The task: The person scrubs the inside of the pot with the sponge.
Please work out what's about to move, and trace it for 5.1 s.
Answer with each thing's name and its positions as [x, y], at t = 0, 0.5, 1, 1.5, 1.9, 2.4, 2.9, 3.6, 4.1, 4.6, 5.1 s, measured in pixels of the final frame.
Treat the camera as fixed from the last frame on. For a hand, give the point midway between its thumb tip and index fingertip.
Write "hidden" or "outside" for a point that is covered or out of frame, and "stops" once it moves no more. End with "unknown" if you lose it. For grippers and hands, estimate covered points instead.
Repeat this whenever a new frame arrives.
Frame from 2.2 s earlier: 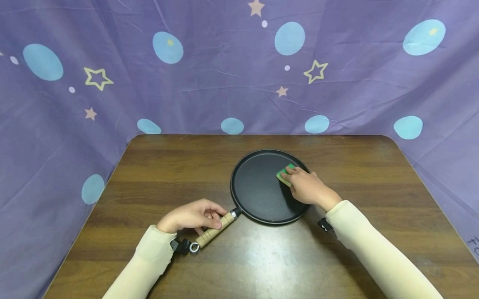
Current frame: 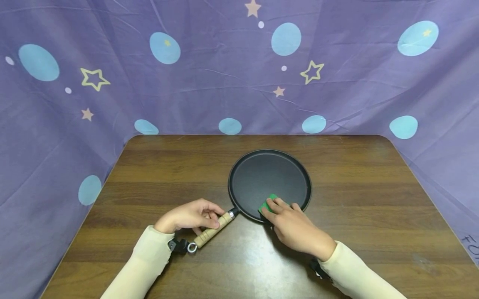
green and yellow sponge: [270, 205] [259, 199] [249, 190] [248, 182] [251, 178] [264, 173] [276, 174] [285, 185] [284, 197] [270, 200] [259, 193]
right hand: [262, 216] [250, 210] [241, 198] [242, 189] [247, 183] [259, 177] [271, 178] [280, 190] [278, 204] [262, 208] [248, 201]

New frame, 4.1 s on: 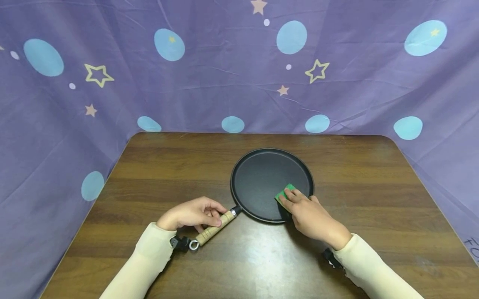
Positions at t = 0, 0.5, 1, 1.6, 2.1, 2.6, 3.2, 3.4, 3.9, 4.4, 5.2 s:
green and yellow sponge: [287, 196] [273, 199] [261, 192] [254, 182] [260, 174] [276, 176] [283, 187] [281, 191] [269, 193] [261, 183] [258, 181]
right hand: [280, 203] [265, 207] [251, 199] [248, 188] [254, 181] [271, 182] [277, 194] [275, 199] [260, 201] [253, 190] [251, 188]

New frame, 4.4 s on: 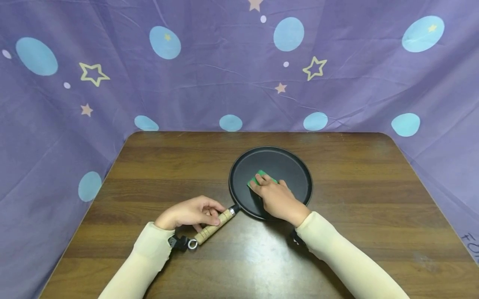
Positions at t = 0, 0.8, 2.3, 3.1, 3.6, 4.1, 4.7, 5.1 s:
green and yellow sponge: [260, 182] [256, 180] [253, 167] [267, 160] [276, 162] [284, 166] [289, 169] [289, 176]
right hand: [251, 189] [250, 187] [244, 169] [257, 161] [267, 162] [275, 166] [281, 172] [281, 179]

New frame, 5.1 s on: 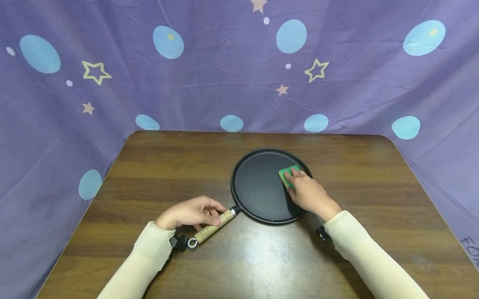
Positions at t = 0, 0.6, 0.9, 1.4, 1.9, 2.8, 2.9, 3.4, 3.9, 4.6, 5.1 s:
green and yellow sponge: [290, 177] [282, 188] [277, 191] [260, 194] [246, 192] [242, 178] [243, 176] [244, 171] [252, 162] [274, 160] [285, 167]
right hand: [281, 180] [274, 196] [268, 199] [251, 204] [236, 201] [233, 183] [233, 181] [236, 175] [245, 166] [266, 163] [277, 168]

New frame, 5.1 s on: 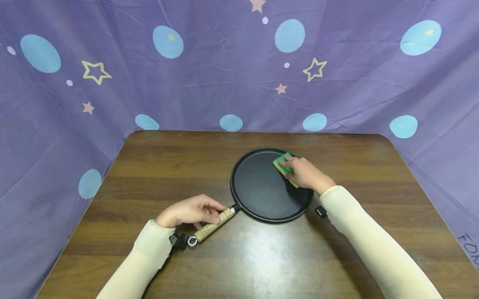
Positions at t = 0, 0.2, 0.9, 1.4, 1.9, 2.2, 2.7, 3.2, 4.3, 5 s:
green and yellow sponge: [284, 166] [287, 168] [283, 183] [275, 190] [255, 194] [248, 191] [244, 182] [244, 175] [266, 159] [288, 168]
right hand: [276, 167] [278, 170] [275, 190] [268, 198] [248, 203] [240, 200] [234, 191] [235, 180] [256, 162] [277, 170]

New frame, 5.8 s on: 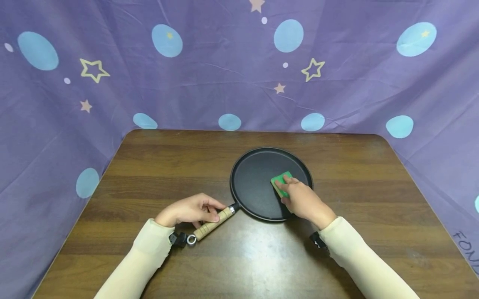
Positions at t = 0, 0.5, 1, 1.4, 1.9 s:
green and yellow sponge: [282, 184] [269, 190] [250, 186] [244, 182] [244, 180]
right hand: [273, 190] [260, 199] [238, 195] [232, 190] [237, 187]

